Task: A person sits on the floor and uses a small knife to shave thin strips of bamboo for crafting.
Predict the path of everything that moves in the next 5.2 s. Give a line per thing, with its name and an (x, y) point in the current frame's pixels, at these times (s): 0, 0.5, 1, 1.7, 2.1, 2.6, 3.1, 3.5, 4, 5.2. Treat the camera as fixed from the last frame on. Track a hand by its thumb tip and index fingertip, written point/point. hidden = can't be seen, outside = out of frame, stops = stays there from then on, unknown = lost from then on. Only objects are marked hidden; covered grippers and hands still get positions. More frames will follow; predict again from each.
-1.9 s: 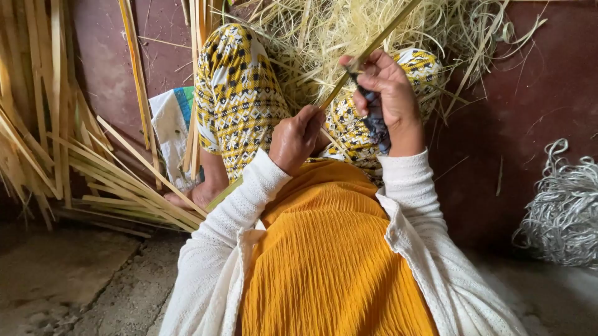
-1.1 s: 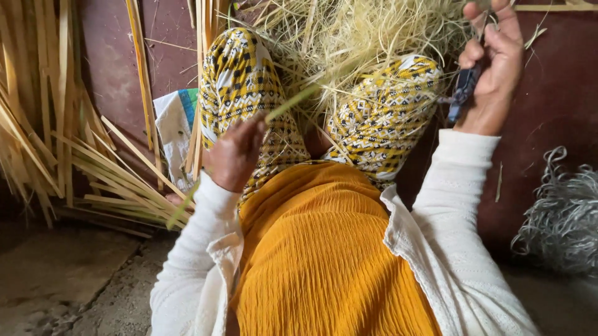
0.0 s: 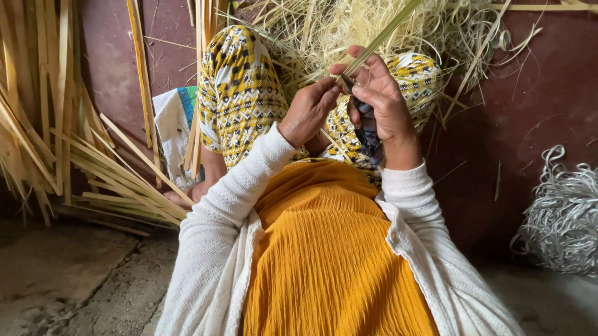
small knife with cloth-wrapped handle: (364, 119) (365, 126) (370, 126) (406, 87) (430, 83) (352, 131) (358, 127) (365, 123) (391, 99) (347, 131)
green bamboo strip: (385, 35) (396, 36) (402, 42) (353, 75) (320, 71) (369, 35) (379, 38) (384, 37) (364, 61) (364, 44)
left hand: (337, 90)/(345, 90) (345, 98)/(344, 103) (351, 93)/(336, 114) (294, 145)/(296, 152) (279, 130)/(283, 131) (327, 98)/(334, 88) (341, 95)/(334, 107) (345, 91)/(335, 100) (311, 127)/(309, 139) (316, 105)/(318, 103)
right hand: (353, 89)/(352, 45) (352, 96)/(355, 65) (359, 89)/(355, 72) (406, 37)/(402, 20) (439, 22)/outside (337, 102)/(338, 64) (343, 95)/(339, 78) (354, 87)/(349, 67) (386, 57)/(384, 34) (331, 99)/(329, 81)

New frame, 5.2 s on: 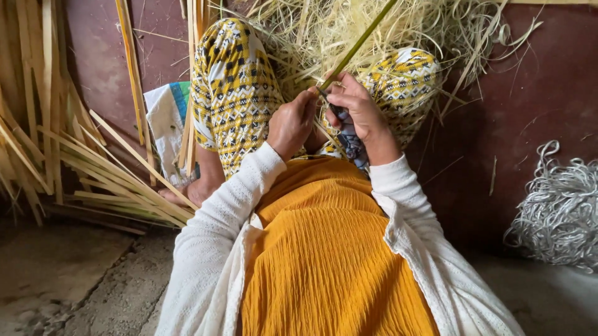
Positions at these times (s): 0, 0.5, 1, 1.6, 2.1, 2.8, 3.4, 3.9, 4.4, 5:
small knife with cloth-wrapped handle: (346, 129) (359, 114) (365, 98) (395, 70) (361, 107) (354, 106) (387, 72) (454, 26) (360, 104) (344, 105)
green bamboo strip: (363, 39) (367, 43) (348, 57) (328, 89) (324, 49) (351, 35) (344, 52) (299, 45) (235, 40) (295, 67)
left hand: (314, 102)/(316, 101) (312, 114)/(312, 116) (300, 128)/(301, 130) (278, 156)/(282, 155) (289, 111)/(295, 107) (309, 105)/(312, 102) (292, 128)/(299, 125) (256, 124)/(267, 127) (271, 25)/(268, 15) (289, 68)/(294, 61)
right hand: (329, 96)/(327, 77) (341, 80)/(341, 65) (350, 61)/(347, 49) (385, 27)/(384, 19) (347, 63)/(337, 40) (343, 65)/(337, 46) (380, 29)/(380, 10) (482, 15)/(479, 18) (355, 59)/(345, 27) (337, 65)/(333, 44)

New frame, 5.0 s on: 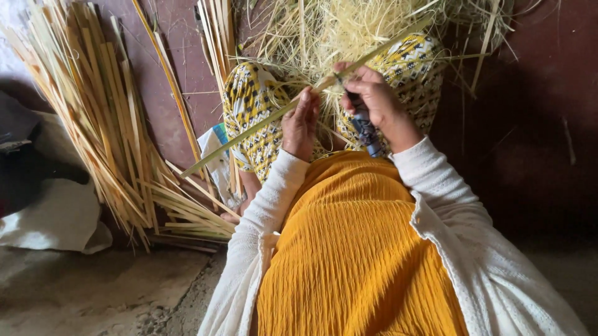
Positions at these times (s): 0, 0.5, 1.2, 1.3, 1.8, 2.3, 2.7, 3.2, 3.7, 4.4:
small knife with cloth-wrapped handle: (361, 117) (379, 104) (374, 112) (372, 119) (374, 121) (375, 116) (377, 114) (385, 96) (413, 68) (410, 76)
green bamboo strip: (308, 95) (353, 68) (367, 39) (368, 30) (373, 36) (374, 35) (372, 31) (360, 48) (338, 94) hidden
left hand: (303, 98)/(308, 91) (243, 125)/(256, 118) (328, 99)/(335, 102) (333, 92)/(340, 94) (347, 91)/(346, 100) (351, 94)/(342, 111) (336, 90)/(344, 94) (330, 117)/(337, 114) (307, 156)/(315, 155) (215, 166)/(202, 157)
right hand: (345, 84)/(337, 67) (369, 69)/(360, 54) (353, 77)/(341, 61) (350, 82)/(340, 69) (352, 88)/(348, 71) (356, 84)/(351, 77) (350, 83)/(346, 74) (364, 65)/(365, 54) (405, 31)/(397, 12) (398, 36)/(390, 14)

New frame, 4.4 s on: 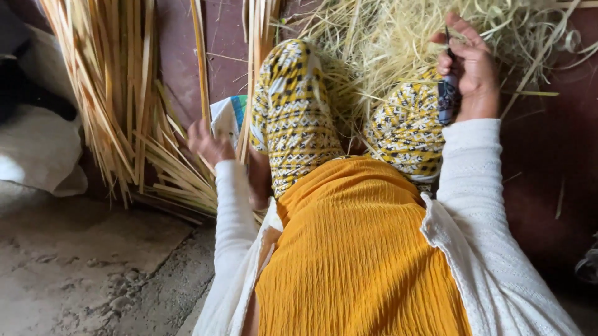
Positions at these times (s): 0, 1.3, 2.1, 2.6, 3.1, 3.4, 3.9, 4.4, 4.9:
small knife with cloth-wrapped handle: (448, 84) (406, 104) (397, 125) (398, 125) (403, 121) (410, 117) (475, 84) (387, 126) (397, 118)
tan bamboo strip: hidden (359, 41) (414, 40) (418, 39) (425, 41) (421, 47) (389, 81) (407, 39) (401, 41)
left hand: (218, 131)/(206, 117) (311, 112)/(319, 106) (363, 98)/(373, 84) (377, 96)/(375, 101) (379, 94)/(365, 112) (375, 95)/(358, 119) (345, 122)/(339, 136) (357, 96)/(358, 102) (352, 98)/(355, 105)
right hand: (450, 39)/(448, 13) (392, 64)/(376, 32) (381, 100)/(373, 61) (381, 91)/(383, 68) (386, 90)/(379, 72) (394, 82)/(391, 71) (495, 22)/(494, 14) (368, 89)/(362, 70) (377, 78)/(372, 61)

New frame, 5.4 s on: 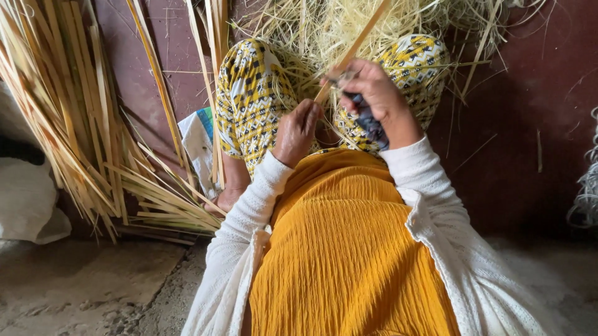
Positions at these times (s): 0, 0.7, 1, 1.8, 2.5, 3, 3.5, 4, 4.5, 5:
small knife with cloth-wrapped handle: (364, 113) (436, 54) (361, 119) (381, 88) (372, 110) (352, 125) (354, 124) (355, 121) (393, 91) (375, 124)
tan bamboo strip: (357, 45) (315, 95) (342, 42) (348, 53) (327, 46) (349, 42) (352, 39) (352, 42) (325, 108) (353, 50)
left hand: (318, 107)/(321, 117) (299, 129)/(305, 138) (312, 96)/(321, 103) (315, 116)/(318, 126) (306, 100)/(315, 99) (322, 101)/(329, 99) (327, 100)/(325, 112) (327, 99)/(319, 118) (316, 136)/(307, 154) (318, 110)/(321, 108)
right hand: (342, 83)/(336, 72) (435, 6)/outside (336, 86)/(326, 68) (365, 52)/(361, 35) (353, 73)/(346, 40) (328, 100)/(323, 65) (332, 95)/(324, 75) (333, 91)/(331, 84) (376, 44)/(373, 39) (357, 89)/(355, 61)

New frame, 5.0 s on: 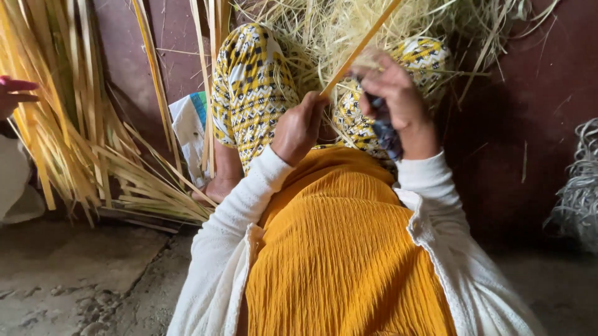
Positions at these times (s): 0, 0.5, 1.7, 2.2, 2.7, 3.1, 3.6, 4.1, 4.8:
small knife with cloth-wrapped handle: (381, 121) (366, 124) (421, 79) (366, 121) (377, 112) (397, 90) (409, 88) (375, 102) (413, 89)
tan bamboo strip: (364, 43) (381, 38) (346, 91) (356, 29) (368, 34) (351, 69) (329, 87) (339, 73) (312, 105)
left hand: (324, 103)/(326, 101) (332, 105)/(335, 103) (315, 136)/(319, 138) (326, 86)/(333, 89) (327, 99)/(330, 103) (317, 123)/(323, 129) (308, 125)/(314, 129) (318, 113)/(322, 112) (296, 125)/(307, 135)
right hand: (366, 84)/(365, 55) (343, 90)/(343, 80) (415, 22)/(418, 16) (344, 82)/(342, 63) (358, 78)/(349, 66) (383, 53)/(386, 45) (398, 32)/(396, 9) (346, 64)/(352, 60) (403, 42)/(392, 20)

